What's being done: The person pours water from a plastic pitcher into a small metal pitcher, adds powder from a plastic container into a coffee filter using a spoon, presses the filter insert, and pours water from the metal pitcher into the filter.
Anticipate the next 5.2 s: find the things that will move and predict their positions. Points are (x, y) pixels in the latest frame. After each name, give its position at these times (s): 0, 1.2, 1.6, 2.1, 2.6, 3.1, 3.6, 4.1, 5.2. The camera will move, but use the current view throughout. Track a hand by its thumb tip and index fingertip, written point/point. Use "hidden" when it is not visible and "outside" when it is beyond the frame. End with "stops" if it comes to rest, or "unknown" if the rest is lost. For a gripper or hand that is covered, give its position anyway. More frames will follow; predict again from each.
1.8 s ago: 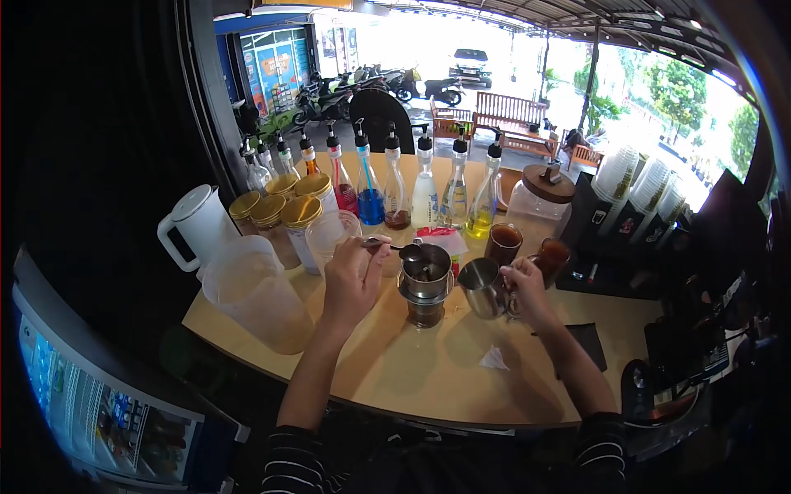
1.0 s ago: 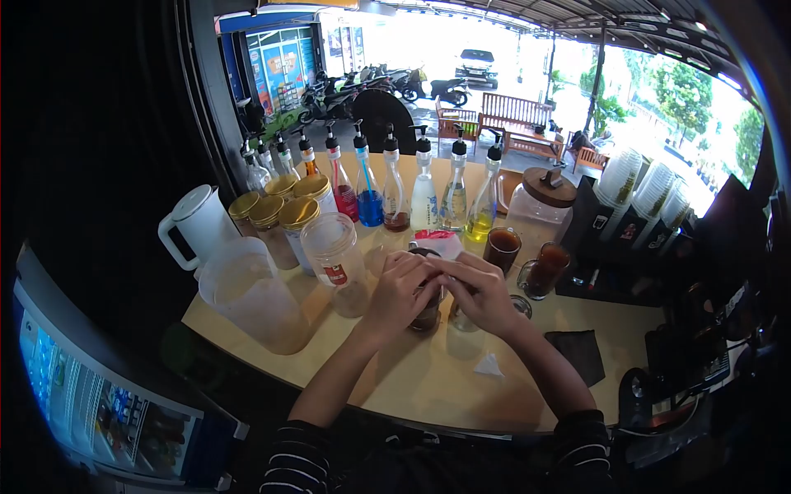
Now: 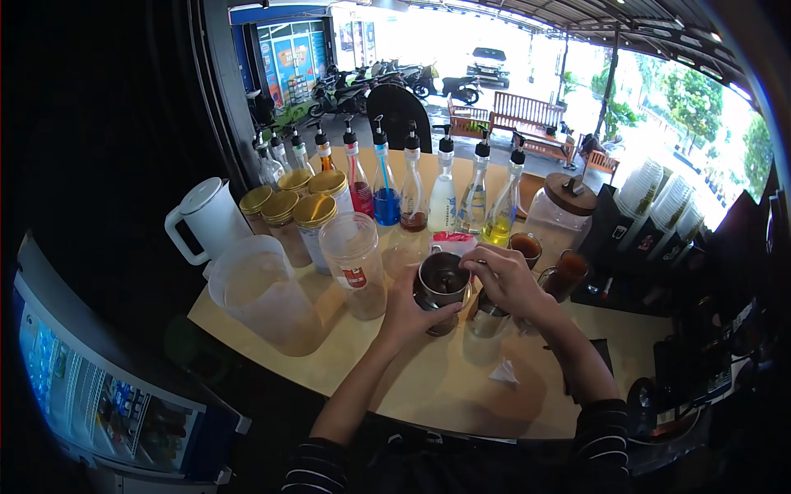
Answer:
metal coffee filter: (442, 280) (450, 270) (453, 274) (448, 276) (446, 276) (445, 260) (449, 263) (448, 267) (445, 280)
metal spoon: (459, 269) (466, 270) (470, 268) (456, 261) (459, 263) (521, 246) (543, 311) (529, 332) (522, 368)
left hand: (460, 306)/(432, 264) (456, 291)/(438, 242) (456, 298)/(443, 241) (449, 298)/(440, 240) (449, 295)/(439, 240) (453, 282)/(433, 233) (456, 283)/(432, 236) (455, 287)/(433, 244) (463, 303)/(430, 255)
right hand: (468, 268)/(465, 260) (475, 266)/(470, 266) (483, 266)/(474, 269) (467, 259)/(461, 262) (468, 258)/(462, 261) (573, 236)/(558, 238) (558, 307)/(559, 302) (530, 356)/(529, 351) (517, 357)/(512, 348)

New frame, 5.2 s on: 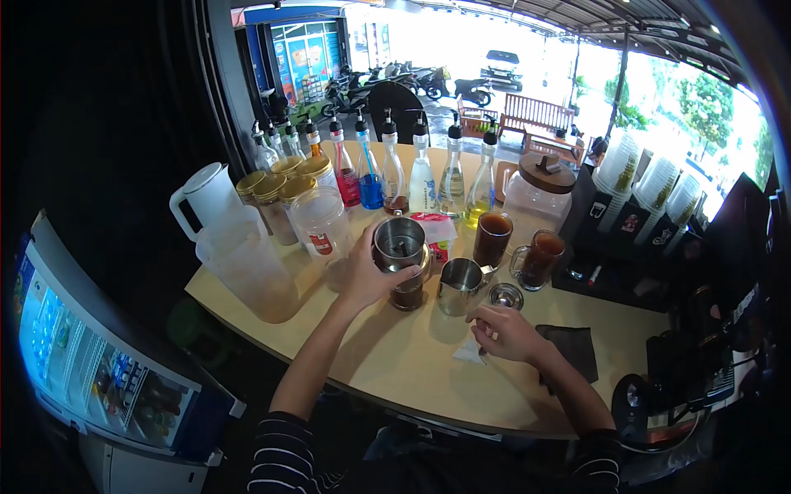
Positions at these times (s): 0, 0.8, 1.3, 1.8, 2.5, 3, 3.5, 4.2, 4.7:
small metal pitcher: (459, 285) (459, 285) (459, 285) (459, 285) (457, 298) (352, 328) (309, 307) stops
metal spoon: (483, 345) (487, 323) stops
large translucent plastic pitcher: (247, 264) (248, 261) (267, 258) (275, 257) (270, 260) (255, 261) (221, 268) (237, 269) (230, 266)
left hand: (418, 270)/(389, 223) (226, 287)/(204, 272) (218, 244)/(228, 248) (214, 235)/(229, 234) (210, 241)/(224, 249) (197, 236)/(206, 242) (197, 243)/(176, 250) (223, 252)/(203, 244) (217, 249)/(199, 240)
right hand: (478, 331)/(472, 322) (222, 247)/(226, 247) (224, 246)/(239, 255) (407, 274)/(419, 255) (487, 298)/(481, 311) (375, 315)/(373, 320) (329, 294)/(326, 305) (323, 296)/(323, 310) (320, 297)/(319, 308)

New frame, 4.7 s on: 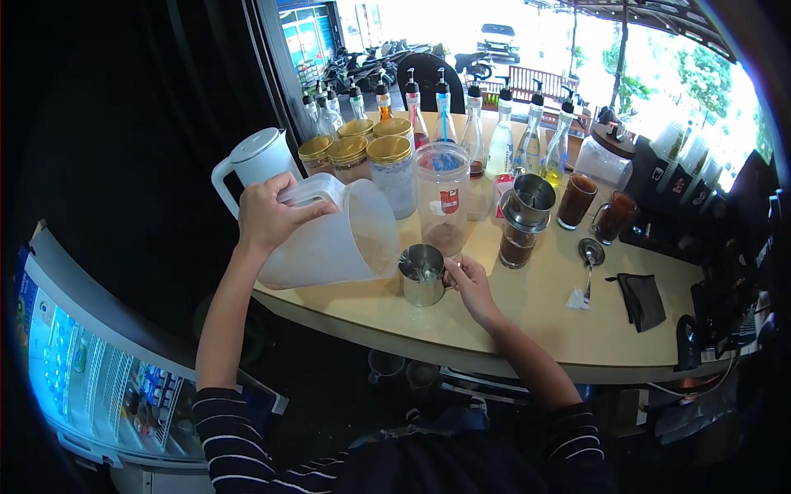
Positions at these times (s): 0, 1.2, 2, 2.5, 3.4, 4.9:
small metal pitcher: (421, 275) (421, 275) (424, 275) (435, 273) (480, 292) (563, 244)
large translucent plastic pitcher: (331, 236) (325, 228) (339, 219) (351, 214) stops
left hand: (333, 210)/(293, 203) (327, 203)/(285, 195) (312, 181)/(283, 201) (297, 195)/(307, 210) (426, 270)/(401, 246) (528, 239)/(484, 210)
right hand: (448, 260)/(444, 273) (448, 259)/(445, 273) (450, 258)/(450, 272) (462, 252)/(465, 265) (506, 271)/(511, 280) (584, 238)/(584, 251)

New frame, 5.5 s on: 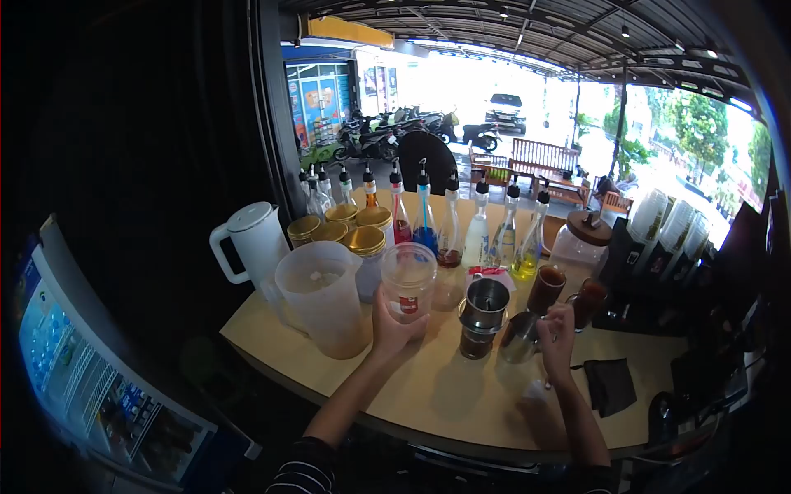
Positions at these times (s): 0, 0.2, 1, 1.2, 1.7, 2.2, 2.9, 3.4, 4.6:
clear plastic container with red label: (407, 287) (407, 297) (413, 321) (413, 319) (408, 318) (406, 301) (415, 296) (414, 294) (407, 294)
white plastic spoon: hidden (403, 313) hidden hidden hidden (403, 314) (416, 300) (419, 294) (506, 267)
left hand: (424, 317)/(389, 279) (425, 325)/(392, 286) (428, 339)/(391, 294) (429, 335)/(389, 291) (429, 337)/(388, 291) (423, 327)/(382, 287) (421, 329)/(384, 286) (416, 328)/(381, 285) (424, 329)/(396, 289)
right hand: (538, 322)/(550, 318) (502, 320)/(515, 307) (406, 331)/(406, 321) (412, 334)/(411, 318) (411, 330)/(397, 305) (420, 314)/(412, 312) (436, 296)/(428, 292) (441, 290)/(439, 288) (534, 268)/(534, 270)

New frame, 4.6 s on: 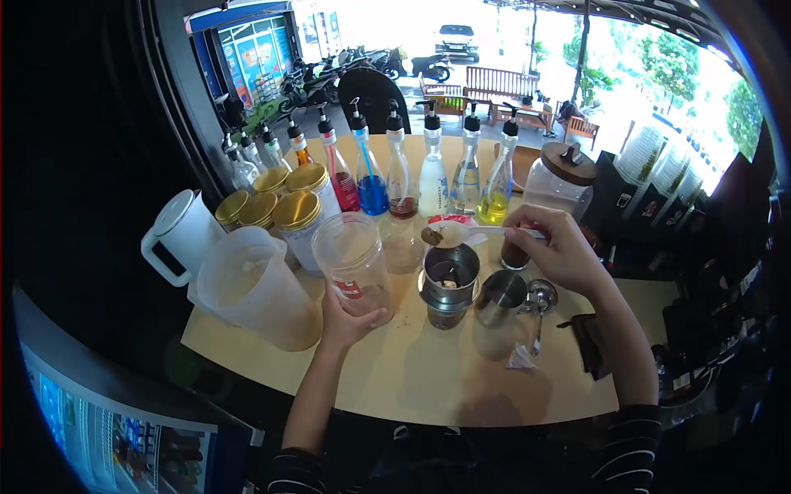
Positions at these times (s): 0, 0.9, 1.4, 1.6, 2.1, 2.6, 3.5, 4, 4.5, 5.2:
white plastic spoon: (472, 231) (497, 246) (498, 247) (503, 248) (507, 253) (494, 270) (354, 236) hidden hidden hidden
left hand: (382, 307)/(341, 263) (388, 311)/(355, 268) (388, 311)/(357, 267) (388, 311)/(358, 267) (389, 310)/(356, 267) (389, 312)/(354, 269) (382, 310)/(335, 262) (377, 311)/(323, 270) (459, 306)/(419, 269) (470, 298)/(433, 260)
right hand: (510, 231)/(510, 232) (528, 255)/(529, 249) (528, 258)/(528, 250) (534, 259)/(533, 254) (538, 268)/(537, 262) (528, 282)/(526, 275) (363, 230)/(353, 227) (509, 261)/(507, 251) (560, 305)/(562, 300) (528, 324)/(537, 295)

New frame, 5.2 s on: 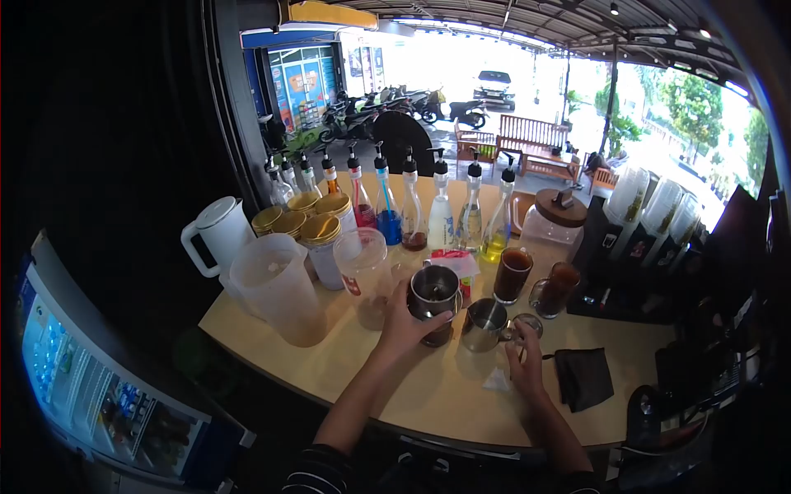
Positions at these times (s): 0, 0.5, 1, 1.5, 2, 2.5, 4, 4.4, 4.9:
small metal pitcher: (483, 325) (491, 320) (494, 272) (481, 263) (481, 265) (477, 259) (486, 248) (481, 248) (497, 305)
right hand: (507, 349)/(516, 323) (517, 309)/(517, 318) (519, 247)/(520, 249) (491, 236)/(500, 235) (486, 243)/(494, 235) (478, 235)/(487, 234) (486, 227)/(500, 225) (484, 224)/(498, 225) (515, 287)/(526, 289)

